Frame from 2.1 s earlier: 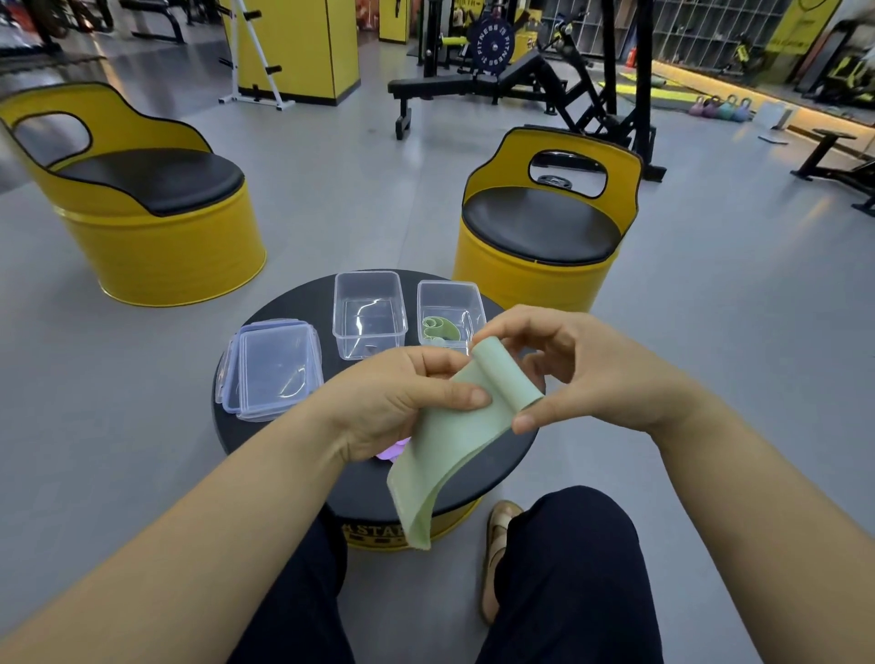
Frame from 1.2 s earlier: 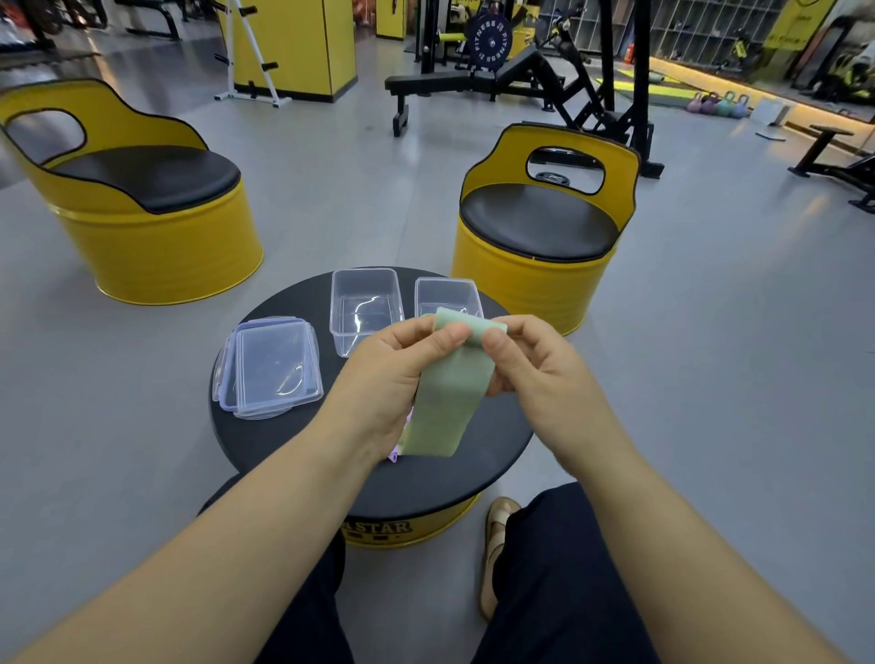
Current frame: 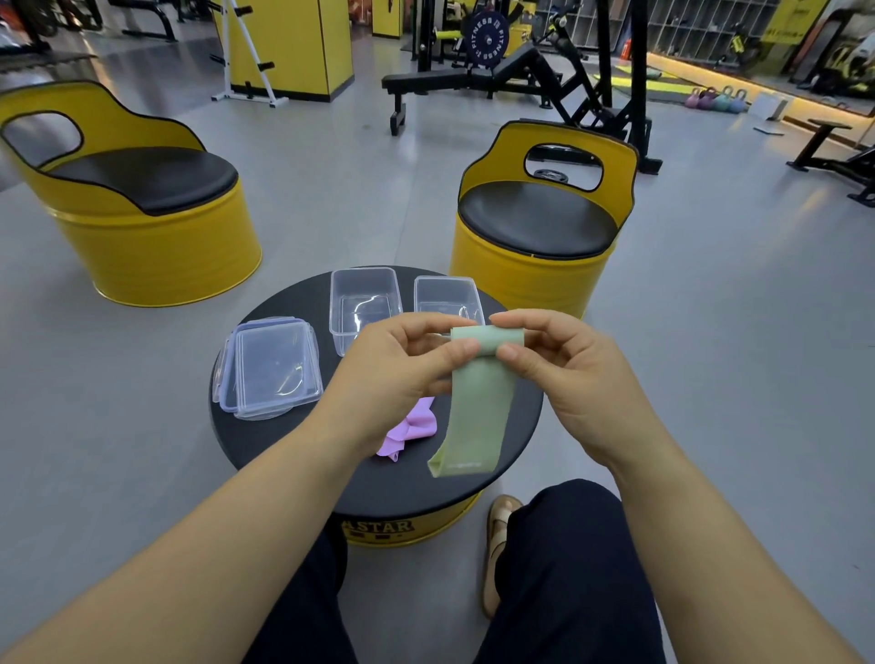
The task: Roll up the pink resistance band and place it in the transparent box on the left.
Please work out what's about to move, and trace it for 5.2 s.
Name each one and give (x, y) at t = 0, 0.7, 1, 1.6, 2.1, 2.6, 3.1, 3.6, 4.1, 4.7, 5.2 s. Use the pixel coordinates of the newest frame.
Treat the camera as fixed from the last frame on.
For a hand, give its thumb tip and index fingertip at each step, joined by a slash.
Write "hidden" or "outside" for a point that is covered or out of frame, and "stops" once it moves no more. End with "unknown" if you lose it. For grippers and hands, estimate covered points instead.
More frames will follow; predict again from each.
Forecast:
light green resistance band: (481, 387) (485, 390) (468, 376) (456, 423) (470, 410) (482, 409) (477, 419) (474, 429) (466, 409) (463, 375) (485, 383)
left hand: (472, 345)/(478, 329) (488, 359)/(478, 320) (475, 345)/(468, 321) (465, 387)/(491, 388) (493, 438)/(487, 436) (507, 433)/(508, 416) (499, 398)/(509, 414) (500, 417)/(509, 406) (497, 365)/(494, 391) (470, 346)/(465, 336) (472, 369)/(469, 338)
right hand: (498, 349)/(490, 322) (503, 349)/(489, 323) (498, 361)/(492, 328) (486, 447)/(441, 359) (526, 436)/(476, 347) (534, 421)/(468, 345) (539, 420)/(482, 340) (513, 442)/(475, 365) (494, 416)/(470, 318) (470, 368)/(474, 330) (499, 348)/(480, 338)

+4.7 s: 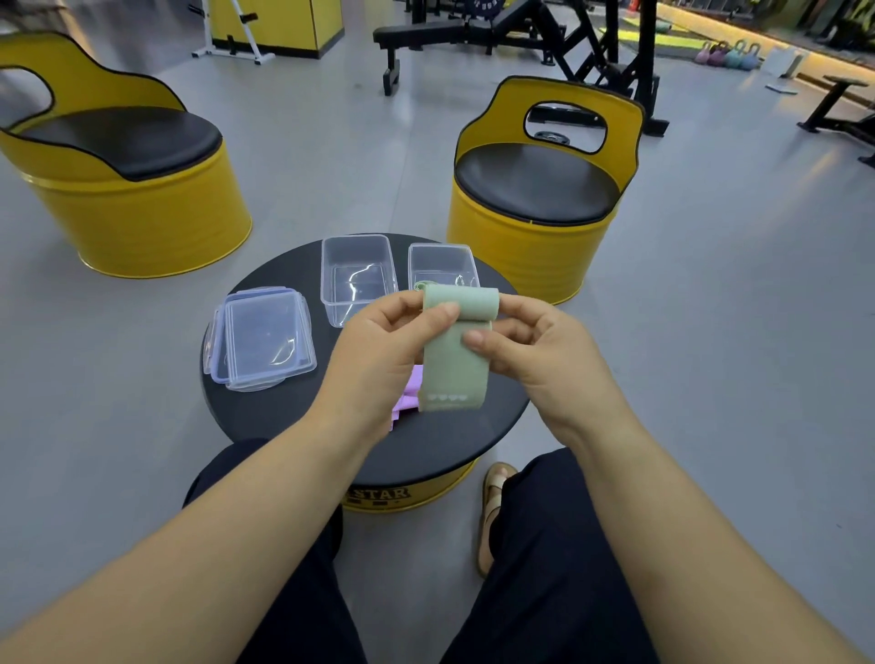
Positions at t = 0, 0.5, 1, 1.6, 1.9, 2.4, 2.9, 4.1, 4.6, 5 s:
light green resistance band: (455, 342) (478, 350) (482, 356) (476, 347) (478, 348) (458, 352) (459, 393) (474, 387) (469, 394) (461, 320)
left hand: (462, 312)/(457, 302) (464, 336)/(461, 304) (472, 321)/(472, 308) (470, 343)/(465, 303) (467, 349)/(472, 308) (460, 340)/(468, 328) (477, 392)/(490, 375) (472, 412)/(481, 374) (478, 371)/(481, 379) (451, 317)/(466, 309)
right hand: (462, 335)/(466, 296) (492, 313)/(473, 303) (487, 329)/(474, 300) (476, 333)/(468, 315) (484, 330)/(474, 314) (466, 366)/(472, 321) (474, 431)/(434, 345) (498, 419)/(456, 340) (485, 417)/(432, 350) (452, 344)/(456, 334)

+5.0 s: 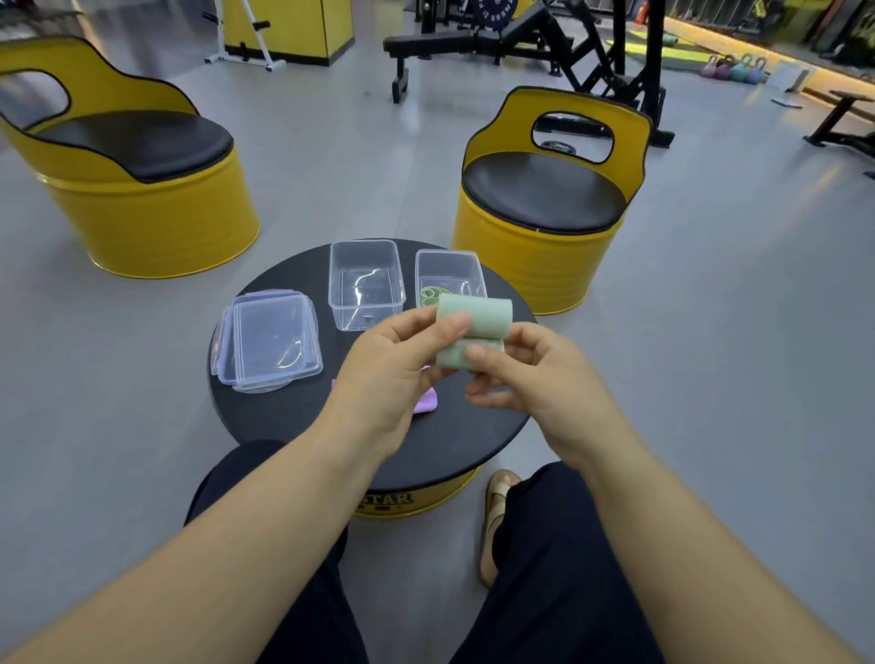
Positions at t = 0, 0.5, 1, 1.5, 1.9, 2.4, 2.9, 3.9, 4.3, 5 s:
light green resistance band: (473, 326) (482, 327) (484, 338) (467, 375) (461, 368) (451, 359) (449, 338) (467, 303) stops
light green resistance band: (433, 294) (433, 294) (433, 294) (433, 294) (433, 294) (433, 294) (433, 294) (433, 294) (442, 295) (449, 271)
left hand: (464, 323)/(478, 316) (472, 346)/(471, 302) (484, 366)/(478, 317) (474, 397)/(486, 364) (462, 386)/(470, 355) (462, 373)/(455, 358) (452, 347)/(449, 337) (425, 289)/(441, 281) (435, 289)/(442, 285) (436, 254)/(438, 257)
right hand: (465, 350)/(468, 340) (481, 353)/(475, 336) (500, 336)/(478, 324) (475, 397)/(476, 341) (465, 372)/(468, 347) (451, 364)/(453, 337) (446, 339)/(451, 317) (469, 295)/(473, 293) stops

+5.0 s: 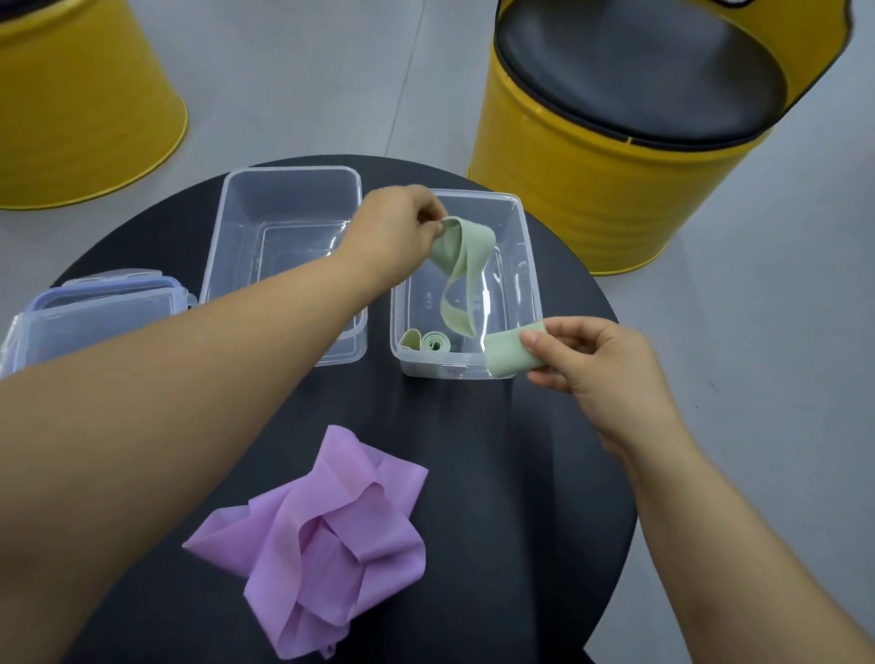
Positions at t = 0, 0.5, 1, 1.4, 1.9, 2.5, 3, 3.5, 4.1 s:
light green resistance band: (513, 350) (530, 354) (519, 322) (475, 329) (472, 334) (470, 344) (475, 344) stops
light green resistance band: (463, 260) (400, 439) (467, 517) (475, 483) stops
left hand: (436, 214)/(440, 218) (399, 356)/(406, 364) (442, 432)/(446, 425) (444, 328)/(444, 321) (441, 352)/(428, 348) (440, 354)/(429, 349) (443, 354)/(428, 359) (439, 355)/(429, 354) (433, 349)/(434, 340)
right hand: (523, 330)/(533, 325) (543, 333)/(553, 333) (525, 304)/(534, 296) (462, 334)/(465, 312) (459, 342)/(461, 326) (481, 336)/(465, 334) (476, 341)/(474, 334) stops

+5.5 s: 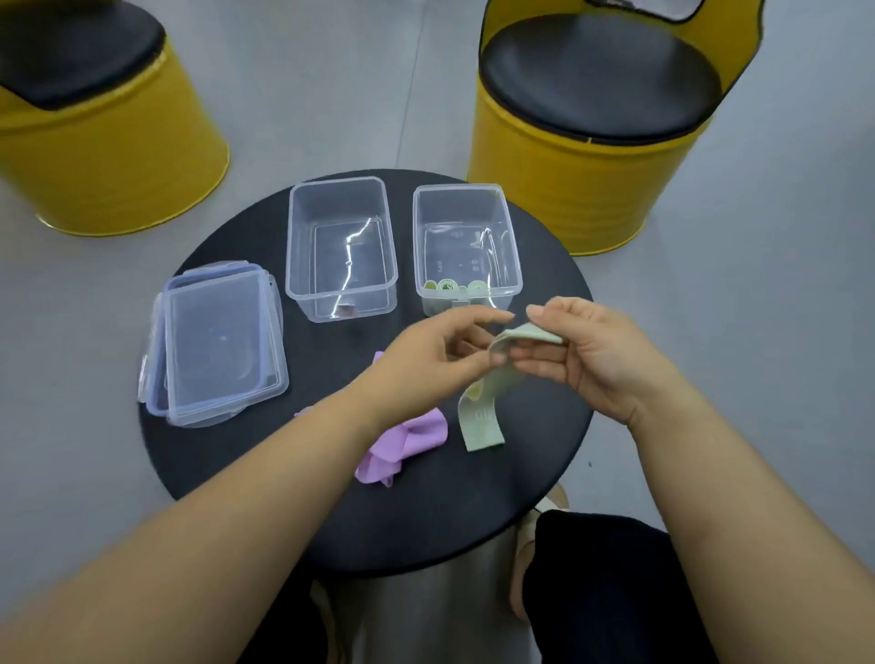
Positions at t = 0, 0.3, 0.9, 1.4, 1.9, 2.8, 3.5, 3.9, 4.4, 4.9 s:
light green resistance band: (492, 379) (520, 409) hidden hidden hidden hidden hidden hidden hidden hidden
left hand: (503, 356)/(519, 314) (527, 307)/(541, 338) unknown
right hand: (525, 305)/(536, 313) (651, 260)/(601, 325) unknown

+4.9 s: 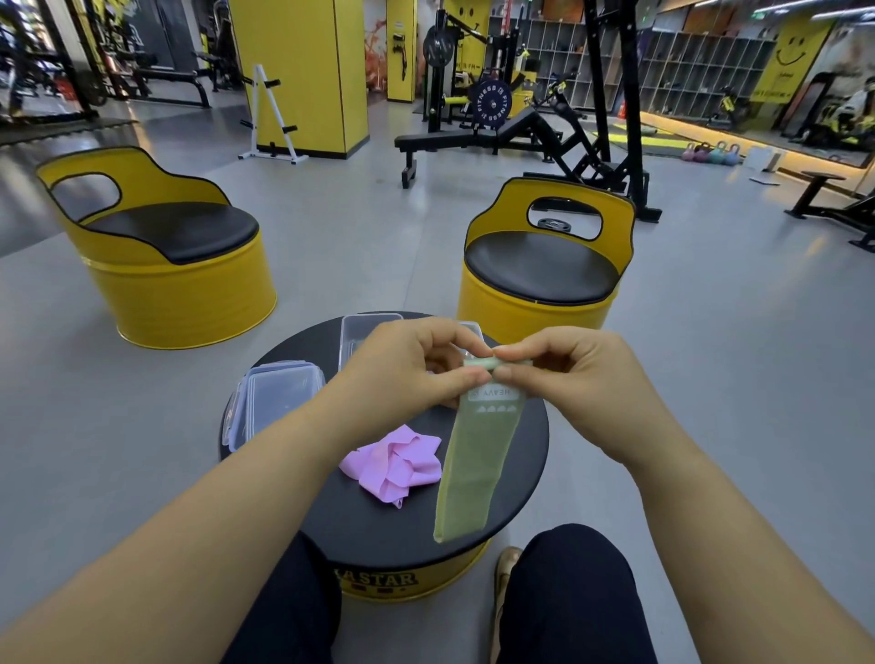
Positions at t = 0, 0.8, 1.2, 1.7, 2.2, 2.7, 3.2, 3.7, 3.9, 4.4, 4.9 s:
light green resistance band: (477, 445) (488, 451) (476, 455) (481, 441) (477, 454) (469, 438) (470, 455) (441, 511) (436, 525) (446, 514) (453, 507)
left hand: (487, 373)/(496, 360) (483, 363)/(507, 358) (492, 372)/(494, 357) (485, 373)/(489, 358) (486, 371)/(485, 365) (478, 376)/(479, 362) (480, 380)/(481, 367) (475, 464)/(487, 443) (474, 460)/(496, 457) (475, 473)/(485, 479) (475, 454)/(492, 468)
right hand: (492, 371)/(491, 355) (513, 373)/(504, 355) (497, 378)/(496, 362) (497, 360)/(481, 351) (490, 382)/(490, 358) (500, 354)/(478, 361) (491, 388)/(482, 366) (482, 492)/(431, 408) (485, 510)/(439, 433) (505, 493)/(461, 427) (490, 512)/(455, 446)

